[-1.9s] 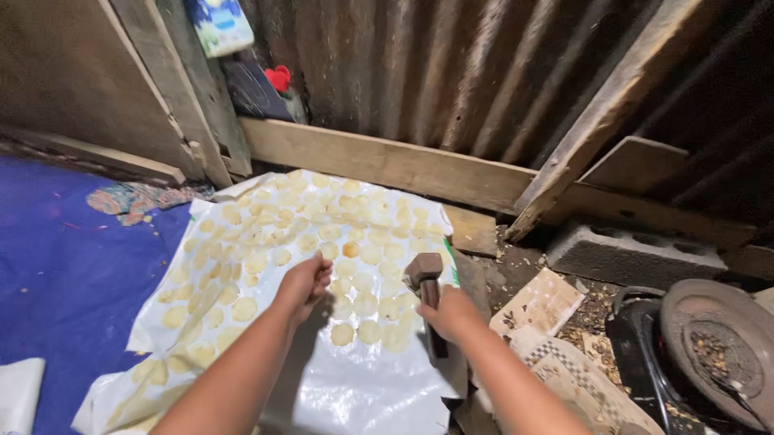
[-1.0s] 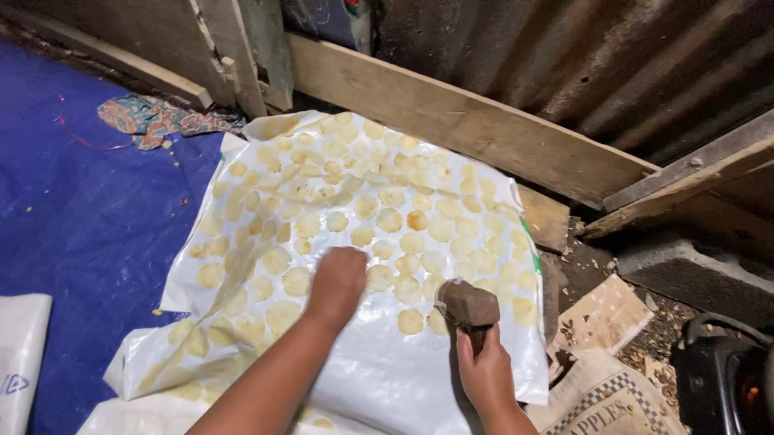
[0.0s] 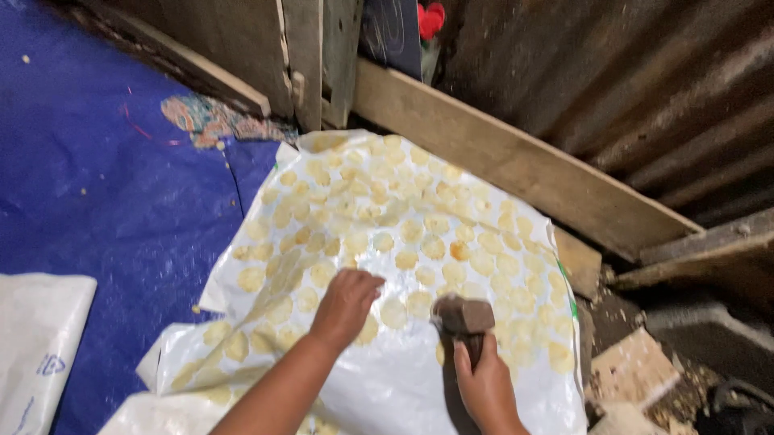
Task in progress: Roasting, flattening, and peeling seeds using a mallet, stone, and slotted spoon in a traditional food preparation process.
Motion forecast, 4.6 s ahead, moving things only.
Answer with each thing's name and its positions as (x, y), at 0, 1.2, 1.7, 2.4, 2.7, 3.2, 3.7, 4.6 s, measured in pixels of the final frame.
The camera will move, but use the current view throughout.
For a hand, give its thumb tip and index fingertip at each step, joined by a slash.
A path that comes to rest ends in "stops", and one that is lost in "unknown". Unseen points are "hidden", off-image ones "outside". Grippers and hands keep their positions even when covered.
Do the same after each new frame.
brown-handled mallet: (467, 329) (418, 279) (442, 257) (417, 287) (445, 233) (400, 246) (429, 234) (466, 250)
left hand: (376, 294)/(382, 286) (369, 292)/(373, 282) (383, 288)/(379, 280) (363, 289)/(371, 278) (366, 271)/(370, 243) (349, 298)/(357, 288) (372, 294)/(366, 281) (372, 295)/(371, 268)
right hand: (459, 351)/(476, 336) (413, 297)/(431, 301) (429, 267)/(443, 282) (409, 300)/(429, 309) (430, 249)/(446, 261) (390, 258)/(408, 269) (421, 249)/(423, 260) (442, 271)/(433, 305)

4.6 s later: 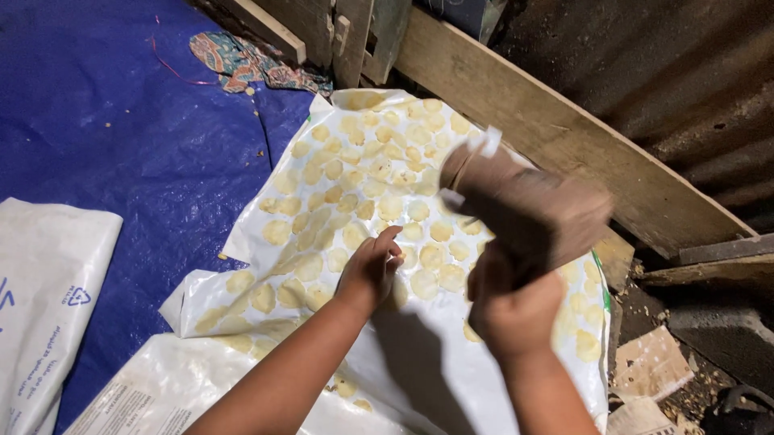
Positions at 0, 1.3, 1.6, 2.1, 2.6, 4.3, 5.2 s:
brown-handled mallet: (526, 230) (469, 320) (458, 330) (475, 313) (554, 307) outside outside
left hand: (397, 262)/(399, 234) (345, 266)/(352, 261) (243, 347)/(248, 336) (295, 367)/(293, 354) (426, 303)/(439, 287) unknown
right hand: (495, 249)/(479, 284) (452, 337)/(468, 336) (452, 345)/(471, 345) (453, 323)/(463, 323) (511, 314)/(509, 320) outside outside

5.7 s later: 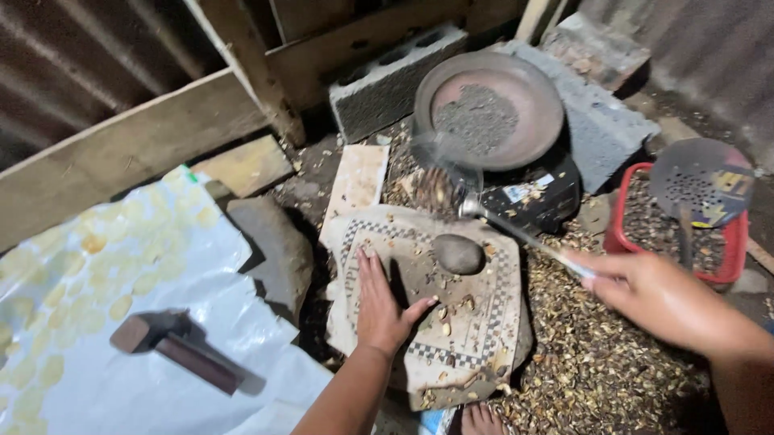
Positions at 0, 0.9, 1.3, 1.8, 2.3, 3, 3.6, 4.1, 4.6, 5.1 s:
wire mesh strainer: (474, 208) (756, 236) (744, 267) stops
slotted metal spoon: (689, 211) (689, 211) (700, 206) (744, 220) (728, 229) (720, 240) (702, 237) (710, 235) (657, 148) (539, 96)
left hand: (433, 299)/(370, 255) (408, 293)/(389, 265) (408, 292)/(389, 263) (405, 292)/(385, 265) (403, 290)/(383, 264) (400, 289)/(379, 264) (399, 290)/(379, 263) (400, 287)/(380, 262) (405, 291)/(385, 263) (406, 294)/(387, 265)
right hand: (596, 286)/(566, 254) (683, 291)/(693, 290) (639, 279)/(636, 279) (691, 315)/(712, 298) (669, 314)/(675, 293) (694, 309)/(687, 299) (713, 311)/(698, 302) (732, 317)/(713, 309) (693, 239)/(679, 221) (572, 165)/(568, 145)

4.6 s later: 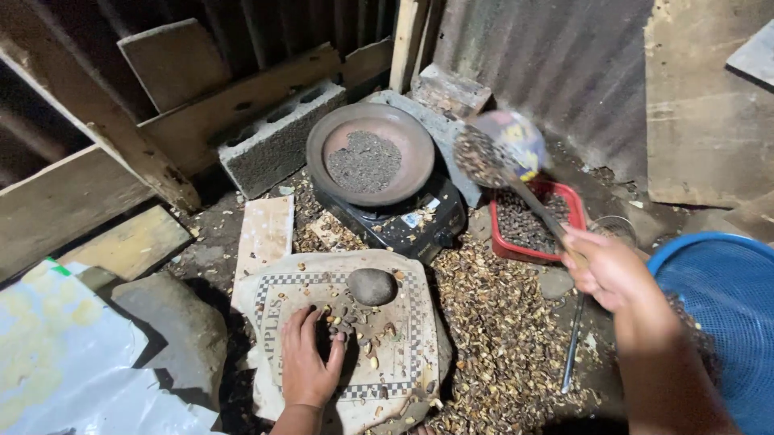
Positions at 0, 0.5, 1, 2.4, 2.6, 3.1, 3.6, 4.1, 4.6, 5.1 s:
slotted metal spoon: (514, 175) (423, 143) (395, 148) (385, 175) stops
round grey stone: (371, 286) (371, 286) (371, 286) (384, 312) (385, 302) (398, 327) (368, 311) (373, 317) stops
left hand: (340, 337)/(316, 313) (341, 340)/(318, 315) (340, 341)/(319, 317) (362, 338)/(358, 327) (357, 337)/(357, 327) (368, 333)/(355, 320) (357, 343)/(347, 325) (369, 337)/(356, 330) (353, 337)/(350, 326) (361, 333)/(352, 323)
right hand: (567, 241)/(556, 227) (465, 194)/(460, 177) (448, 213)/(444, 194) (386, 328)/(380, 300) (381, 318)/(378, 291) (399, 337)/(389, 316) (374, 322)/(362, 297) (377, 329)/(372, 301) (371, 321)/(366, 296) (377, 330)/(375, 302)

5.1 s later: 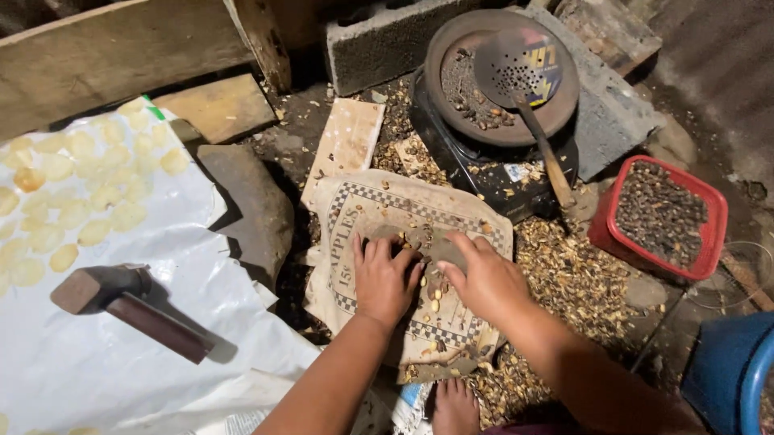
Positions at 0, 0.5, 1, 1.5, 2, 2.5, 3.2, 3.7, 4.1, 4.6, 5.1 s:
round grey stone: (449, 254) (447, 254) (451, 259) (430, 249) (411, 242) (422, 225) (450, 252) (434, 245) (436, 248) (430, 254) (418, 230)
left hand: (419, 265)/(413, 253) (409, 260)/(400, 249) (413, 268)/(407, 261) (410, 274)/(394, 237) (407, 274)/(389, 236) (406, 264)/(391, 251) (406, 258)/(401, 253) (400, 259)/(400, 239) (396, 266)/(396, 242) (399, 271)/(395, 247) (400, 272)/(396, 258)
right hand: (446, 269)/(449, 240) (442, 270)/(447, 242) (448, 270)/(453, 243) (428, 264)/(430, 235) (413, 255)/(409, 226) (413, 235)/(417, 213) (446, 263)/(448, 238) (437, 257)/(435, 228) (429, 256)/(439, 235) (429, 268)/(426, 242) (419, 246)/(415, 221)

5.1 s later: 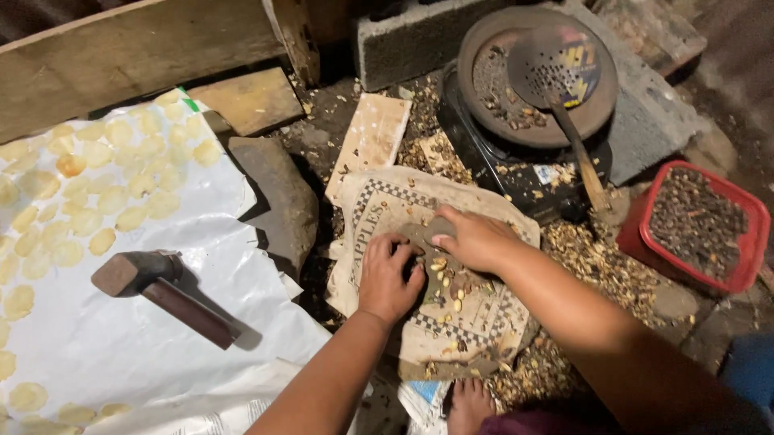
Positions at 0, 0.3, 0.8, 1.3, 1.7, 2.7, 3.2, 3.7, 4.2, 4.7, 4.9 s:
round grey stone: (440, 231) (450, 256) (440, 241) (451, 255) (432, 245) (476, 235) (482, 238) stops
left hand: (420, 272)/(417, 258) (425, 264)/(419, 258) (414, 262)/(412, 245) (422, 260)/(415, 256) (402, 257)/(403, 243) (376, 290)/(387, 267) (416, 360)/(428, 346) (412, 362)/(422, 344) (415, 364)/(426, 341) (427, 336)/(432, 316) (419, 329)/(424, 316)
right hand: (441, 247)/(437, 221) (452, 265)/(445, 235) (440, 256)/(437, 224) (450, 270)/(452, 246) (436, 262)/(427, 232) (467, 253)/(462, 222) (442, 285)/(437, 266) (439, 274)/(435, 275) (453, 264)/(452, 275) (457, 292)/(448, 288) (463, 296)/(454, 290)

